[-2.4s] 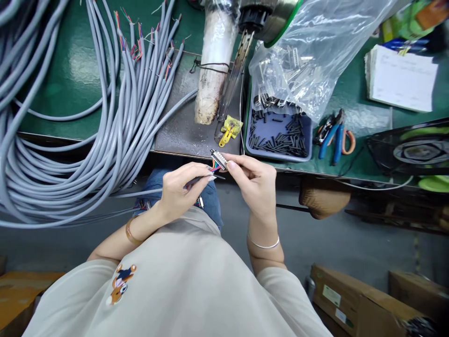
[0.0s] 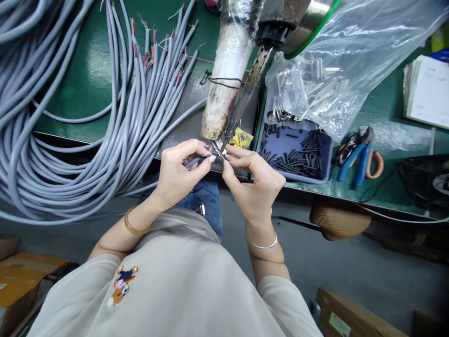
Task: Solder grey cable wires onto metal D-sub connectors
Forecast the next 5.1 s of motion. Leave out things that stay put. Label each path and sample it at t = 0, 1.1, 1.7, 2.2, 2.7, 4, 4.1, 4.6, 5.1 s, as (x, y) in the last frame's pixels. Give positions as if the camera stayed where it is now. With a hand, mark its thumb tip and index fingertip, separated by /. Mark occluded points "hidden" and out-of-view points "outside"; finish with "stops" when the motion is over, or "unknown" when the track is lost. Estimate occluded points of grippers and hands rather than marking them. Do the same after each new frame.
grey cable with coloured wires: (196, 160) (197, 159) (199, 167) (199, 196) (160, 201) hidden hidden hidden hidden
metal D-sub connector: (220, 151) (221, 150) (219, 157) (213, 200) (199, 204) stops
grey cable with coloured wires: hidden hidden hidden hidden (112, 112) (208, 181) (203, 182) stops
thin solder wire: (240, 133) hidden (241, 134) (252, 156) hidden (257, 151) (247, 145) (239, 147) (239, 147)
left hand: (213, 159)/(208, 161) (213, 158)/(210, 161) (212, 165)/(208, 168) (209, 201)/(206, 203) (137, 117)/(133, 118) (218, 182)/(215, 187) (213, 182)/(209, 188) (213, 187)/(204, 191) (216, 184)/(206, 190)
right hand: (225, 162)/(225, 168) (222, 160)/(222, 167) (225, 168)/(224, 174) (264, 188)/(264, 186) unknown

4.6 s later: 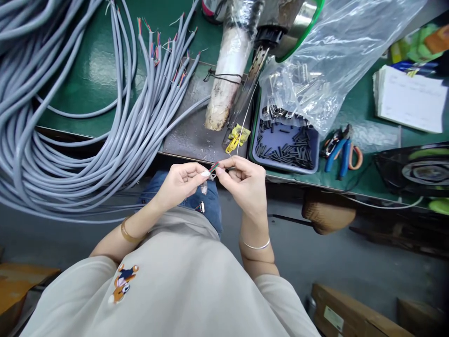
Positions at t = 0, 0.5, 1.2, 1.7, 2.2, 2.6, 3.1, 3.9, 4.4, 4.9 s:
grey cable with coloured wires: (206, 174) (208, 173) (207, 174) (209, 178) (209, 180) (209, 179) (210, 181) (211, 183) (208, 187) (208, 181)
left hand: (219, 175)/(208, 182) (221, 171)/(210, 181) (217, 173)/(209, 184) (219, 179)/(212, 187) (215, 181)/(216, 185) (215, 181)/(216, 182) (220, 181)/(217, 187) (224, 186)/(216, 190) (220, 190)/(209, 192) (214, 180)/(217, 183)
right hand: (216, 168)/(215, 173) (218, 169)/(218, 172) (218, 169)/(218, 173) (221, 172)/(219, 176) (223, 176)/(220, 178) (222, 175)/(220, 178) (220, 178)/(220, 180) (220, 180)/(218, 182) (216, 183)/(218, 186) (218, 177)/(219, 181)

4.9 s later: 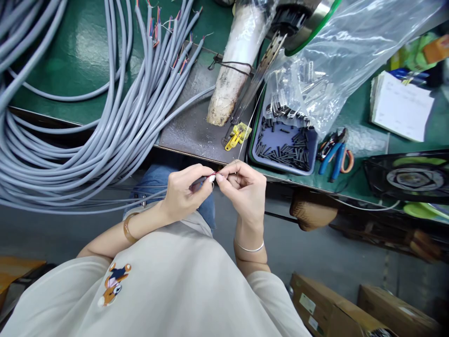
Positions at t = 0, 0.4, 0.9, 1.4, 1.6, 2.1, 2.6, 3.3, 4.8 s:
grey cable with coloured wires: (206, 179) (206, 177) (206, 170) (204, 169) (203, 169) (205, 175) (206, 177) (189, 169) (206, 161)
metal D-sub connector: hidden hidden hidden hidden hidden hidden hidden (284, 108) (305, 140)
thin solder wire: (242, 142) (243, 143) (243, 146) (237, 147) (241, 149) (248, 146) (273, 153) hidden hidden
left hand: (213, 177)/(215, 181) (212, 177)/(212, 182) (217, 171)/(207, 175) (212, 168)/(202, 174) (213, 170)/(201, 174) (214, 176)/(206, 180) (210, 180)/(213, 188) (197, 173)/(188, 174) (217, 164)/(206, 167)
right hand: (216, 174)/(217, 179) (215, 172)/(216, 179) (226, 167)/(221, 172) (216, 172)/(216, 181) (214, 177)/(214, 173) (235, 177)/(232, 166) (267, 183)/(270, 165) (297, 107)/(293, 106) (305, 140)/(312, 146)

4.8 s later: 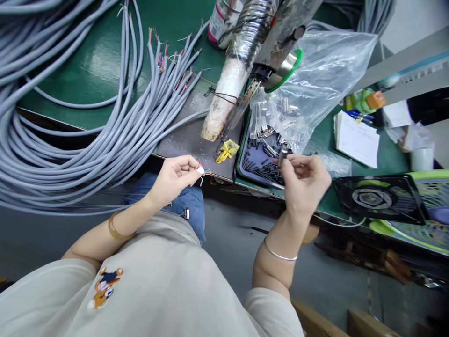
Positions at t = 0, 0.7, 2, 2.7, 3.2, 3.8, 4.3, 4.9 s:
grey cable with coloured wires: (199, 170) (205, 175) (203, 169) (205, 162) (207, 160) stops
metal D-sub connector: (283, 159) (231, 174) (214, 170) (218, 162) stops
thin solder wire: hidden (239, 138) (240, 152) (241, 147) (239, 143) (240, 144) (239, 140) (236, 133)
left hand: (208, 173)/(199, 176) (214, 178)/(208, 178) (211, 171)/(204, 172) (214, 164)/(206, 167) (213, 161)/(208, 165) stops
right hand: (283, 159)/(288, 165) (246, 169)/(250, 175) (219, 177)/(220, 179) (224, 173)/(227, 181) (224, 170)/(225, 176) (221, 172)/(223, 179) (222, 171)/(223, 176) (219, 169)/(221, 174)

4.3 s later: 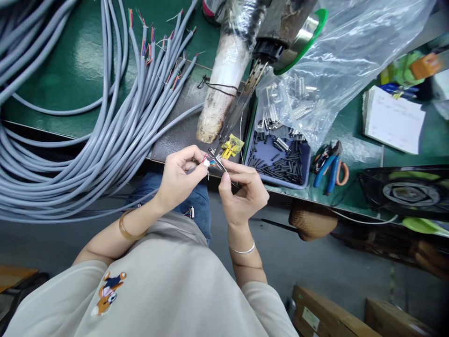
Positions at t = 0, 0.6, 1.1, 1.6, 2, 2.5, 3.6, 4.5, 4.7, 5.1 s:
thin solder wire: (241, 139) (237, 131) hidden hidden hidden (235, 131) (236, 133) (251, 147) (255, 150) (244, 136)

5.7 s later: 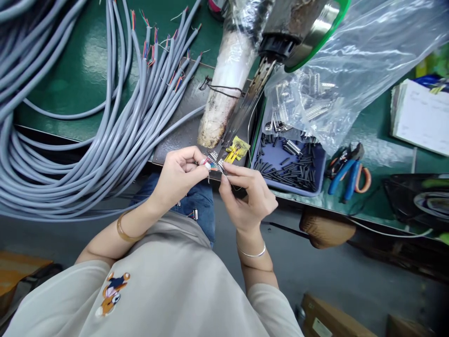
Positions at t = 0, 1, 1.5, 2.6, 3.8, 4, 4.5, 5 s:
thin solder wire: (248, 140) (270, 163) (249, 144) (249, 142) (241, 139) (244, 142) stops
left hand: (212, 169)/(203, 171) (219, 177)/(205, 176) (219, 170)/(205, 171) (222, 174)/(205, 172) (219, 165)/(205, 165) (219, 169)/(206, 168) (225, 171)/(206, 170) (226, 166)/(205, 165)
right hand: (221, 176)/(222, 182) (276, 199)/(301, 195) (222, 177)/(221, 182) (223, 174)/(224, 180) (218, 172)/(218, 175) (217, 176)/(218, 181) (220, 173)/(218, 177) (218, 168)/(218, 173)

